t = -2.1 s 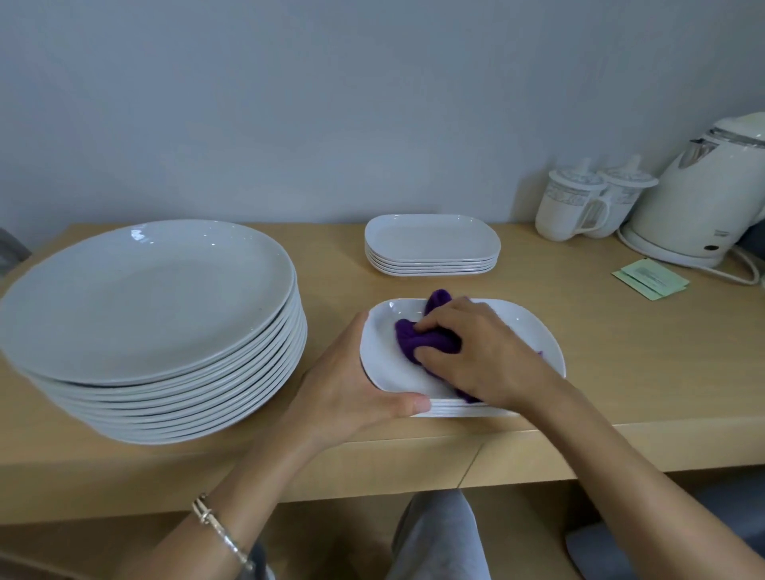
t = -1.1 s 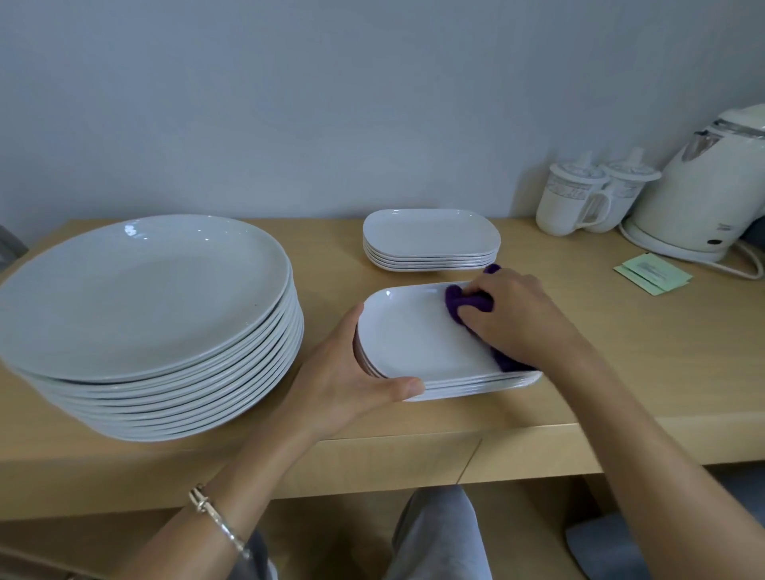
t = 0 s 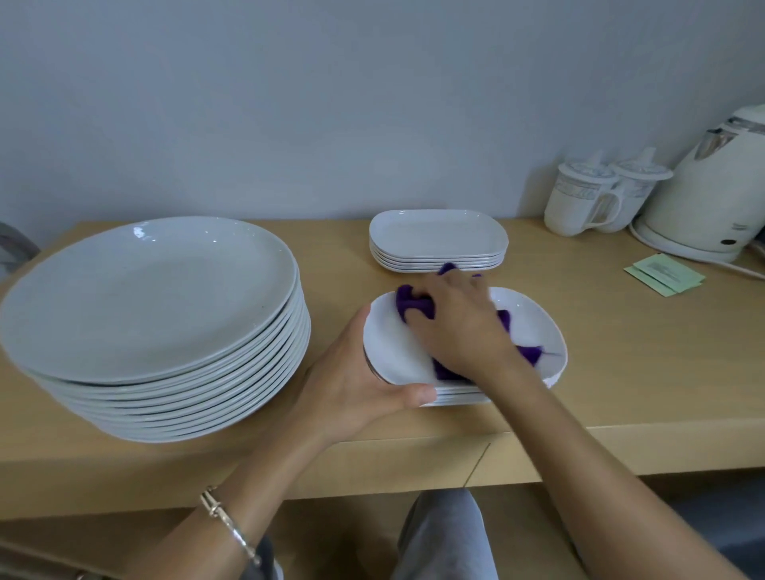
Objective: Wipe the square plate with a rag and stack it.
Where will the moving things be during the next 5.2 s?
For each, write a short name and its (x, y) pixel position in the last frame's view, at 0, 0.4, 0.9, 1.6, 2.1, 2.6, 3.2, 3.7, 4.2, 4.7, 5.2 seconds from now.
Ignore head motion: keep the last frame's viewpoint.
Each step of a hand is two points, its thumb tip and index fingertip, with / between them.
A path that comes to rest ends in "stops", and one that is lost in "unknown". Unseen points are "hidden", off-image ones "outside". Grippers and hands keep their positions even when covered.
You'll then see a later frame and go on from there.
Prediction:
purple rag: (438, 318) (494, 343) (416, 350) (415, 324) (498, 301) (589, 235) (507, 299) (472, 307) (520, 301) (499, 306) (452, 312)
white rounded square plate: (464, 336) (458, 339) (465, 338) (480, 341) (487, 339) (478, 292) (483, 336) (492, 338) (485, 334) (482, 335) (490, 341)
left hand: (438, 399)/(414, 304) (436, 401)/(410, 311) (428, 397)/(423, 314) (460, 397)/(450, 308) (455, 388)/(383, 318) (432, 323)/(391, 356) (396, 289)/(391, 320) (455, 394)/(456, 290) (455, 390)/(421, 313) (450, 393)/(398, 290) (457, 392)/(411, 305)
right hand: (408, 307)/(412, 291) (469, 353)/(457, 343) (391, 361)/(392, 357) (391, 333)/(393, 325) (473, 285)/(467, 275) (561, 201)/(581, 182) (482, 283)/(475, 288) (444, 307)/(444, 278) (505, 296)/(491, 281) (482, 306)/(469, 278) (433, 312)/(427, 287)

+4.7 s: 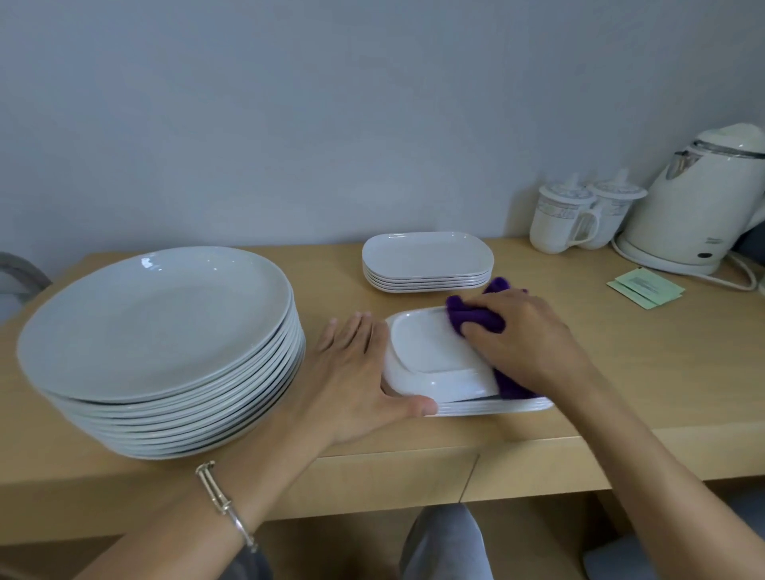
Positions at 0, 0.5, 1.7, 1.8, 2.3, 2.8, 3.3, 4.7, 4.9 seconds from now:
purple rag: (483, 323) (439, 329) (485, 320) (473, 318) (505, 313) (483, 308) (485, 309) (496, 315) (497, 317)
white rounded square plate: (466, 350) (474, 356) (478, 360) (482, 360) (482, 358) (470, 351) (473, 351) (469, 357) (473, 359)
left hand: (436, 406)/(388, 310) (443, 405)/(402, 324) (459, 420)/(417, 331) (459, 419)/(419, 324) (456, 402)/(418, 332) (457, 399)/(414, 310) (454, 403)/(426, 325) (444, 415)/(419, 323) (450, 416)/(424, 324)
right hand: (466, 323)/(455, 297) (421, 330)/(415, 307) (467, 312)/(457, 289) (454, 309)/(448, 295) (484, 300)/(475, 288) (469, 296)/(461, 285) (466, 303)/(456, 289) (476, 298)/(478, 294) (476, 302)/(479, 298)

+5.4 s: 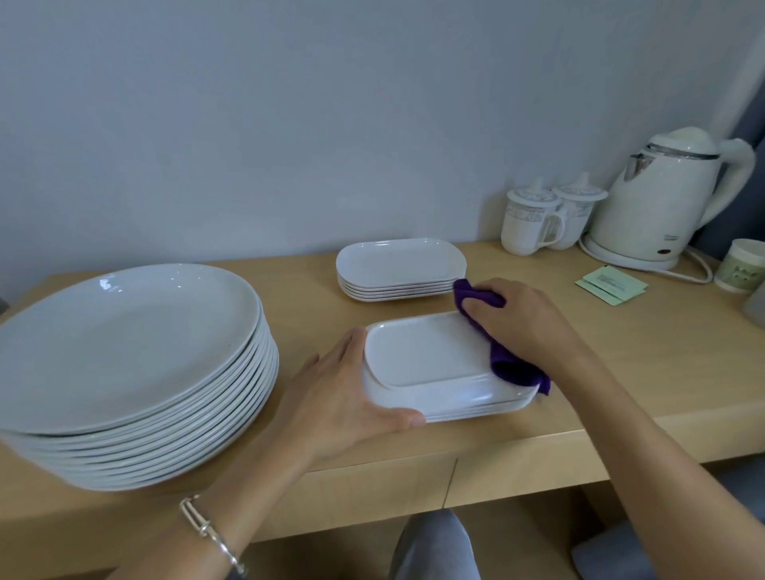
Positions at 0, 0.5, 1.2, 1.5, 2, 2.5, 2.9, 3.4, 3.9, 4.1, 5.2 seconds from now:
purple rag: (493, 325) (500, 336) (456, 337) (448, 339) (448, 341) (447, 335) (420, 335) (475, 361) (402, 375) (475, 346) (387, 363)
white rounded square plate: (447, 360) (443, 371) (417, 247) (403, 251) (400, 259) stops
left hand: (424, 411)/(392, 327) (345, 431)/(356, 361) (355, 244)/(348, 246) (346, 241)/(346, 250) (361, 249)/(331, 252) (422, 403)/(389, 332) (421, 432)/(370, 312) (414, 428)/(376, 316) (415, 424)/(374, 308) (412, 421)/(372, 307) (409, 423)/(359, 305)
right hand: (466, 296)/(462, 290) (476, 299)/(466, 295) (440, 324)/(434, 309) (431, 334)/(429, 321) (431, 335)/(429, 321) (430, 331)/(434, 305) (400, 325)/(405, 309) (450, 369)/(437, 362) (386, 390)/(378, 385) (452, 353)/(440, 345) (362, 366)/(377, 373)

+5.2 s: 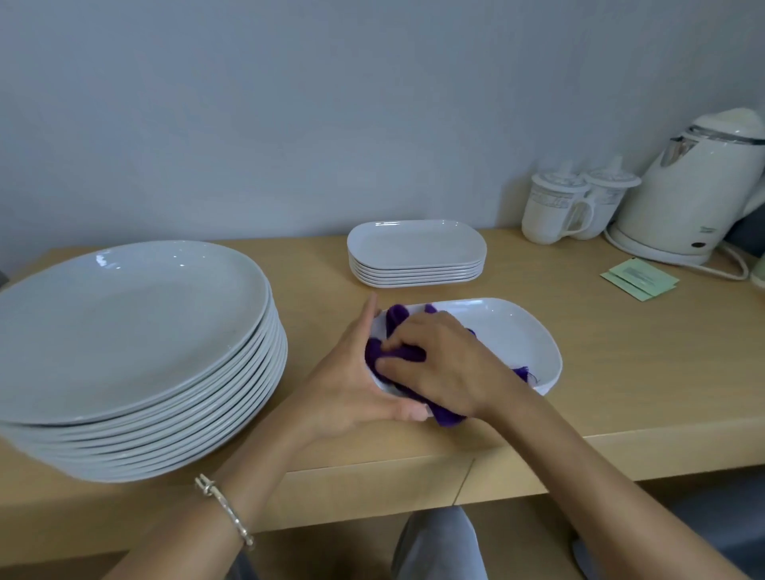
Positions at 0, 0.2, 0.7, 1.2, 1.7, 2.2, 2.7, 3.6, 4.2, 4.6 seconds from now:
purple rag: (404, 355) (487, 358) (405, 333) (511, 336) (408, 358) (528, 332) (570, 279) (449, 320) (401, 333) (491, 319)
white rounded square plate: (464, 350) (456, 350) (463, 348) (457, 349) (463, 349) (462, 353) (473, 334) (462, 353) (465, 353) (458, 354)
left hand: (426, 421)/(373, 291) (424, 422)/(399, 303) (421, 414)/(370, 292) (424, 415)/(373, 293) (426, 415)/(379, 296) (414, 409)/(388, 380) (412, 357)/(387, 367) (399, 328)/(384, 307) (430, 402)/(407, 330) (428, 414)/(392, 314)
right hand: (377, 358)/(392, 366) (453, 370)/(453, 367) (372, 334)/(381, 332) (482, 333)/(485, 341) (381, 364)/(382, 364) (493, 305)/(492, 301) (548, 239)/(553, 226) (424, 311)/(417, 310) (371, 340)/(378, 325) (476, 320)/(477, 305)

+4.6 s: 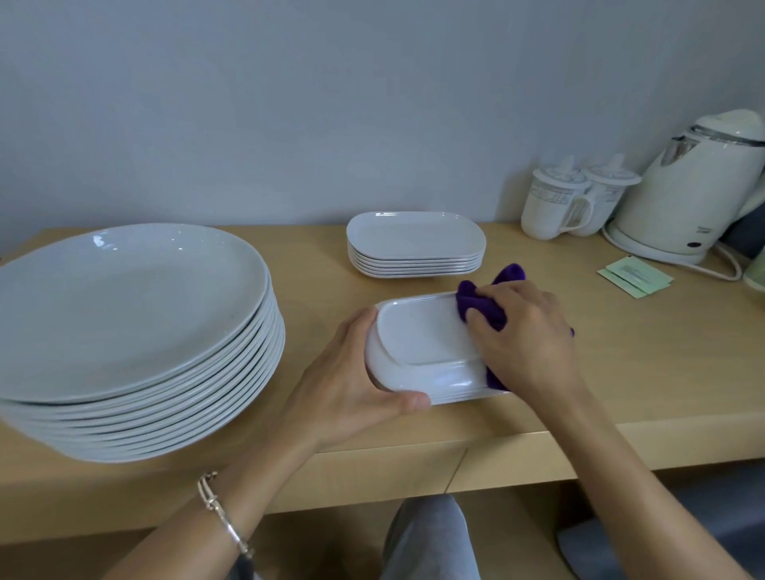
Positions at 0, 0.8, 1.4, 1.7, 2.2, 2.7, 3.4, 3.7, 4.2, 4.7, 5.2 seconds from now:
purple rag: (489, 311) (404, 332) (417, 300) (473, 298) (407, 302) (461, 309) (498, 327) (435, 314) (523, 325) (581, 231) (404, 325)
white rounded square plate: (455, 344) (462, 343) (461, 346) (454, 342) (459, 343) (457, 345) (452, 345) (463, 343) (461, 349) (451, 310) (446, 324)
left hand: (424, 403)/(391, 304) (419, 393)/(399, 317) (430, 404)/(395, 310) (427, 403)/(383, 302) (425, 405)/(395, 315) (429, 407)/(394, 304) (429, 405)/(403, 312) (430, 405)/(404, 316) (438, 397)/(374, 324) (381, 295)/(337, 344) (359, 312)/(352, 364)
right hand: (474, 312)/(475, 297) (373, 345)/(373, 320) (379, 298)/(379, 283) (443, 271)/(443, 270) (365, 299)/(366, 286) (425, 306)/(420, 282) (476, 321)/(466, 303) (396, 309)/(398, 292) (501, 312)/(493, 290) (563, 216)/(575, 172) (382, 316)/(380, 314)

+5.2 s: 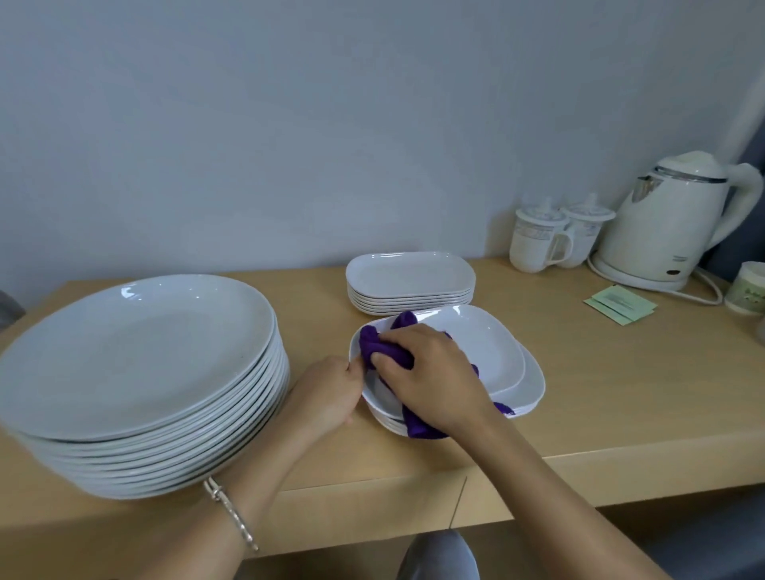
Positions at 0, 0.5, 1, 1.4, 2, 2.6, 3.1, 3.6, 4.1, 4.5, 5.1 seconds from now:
purple rag: (399, 359) (505, 325) (476, 343) (473, 350) (472, 352) (470, 348) (409, 359) (457, 347) (446, 391) (414, 360) (463, 351)
white rounded square plate: (440, 356) (430, 361) (409, 320) (388, 267) (403, 269) (410, 270) stops
white rounded square plate: (524, 385) (524, 385) (524, 385) (524, 385) (524, 385) (450, 373) (451, 375) (448, 374) stops
left hand: (358, 348)/(353, 398) (357, 342)/(349, 394) (341, 282)/(346, 294) (322, 253)/(323, 262) (359, 269)/(361, 272) (419, 416)/(399, 349) (430, 445)/(400, 342) (421, 436)/(395, 350) (421, 430)/(395, 355) (424, 431)/(395, 354) (418, 431)/(388, 352)
right hand: (379, 352)/(377, 349) (497, 319)/(492, 313) (461, 335)/(461, 322) (456, 343)/(453, 333) (456, 343)/(451, 331) (453, 343)/(452, 317) (380, 361)/(385, 343) (438, 341)/(440, 331) (427, 403)/(416, 394) (391, 350)/(396, 352) (443, 341)/(446, 341)

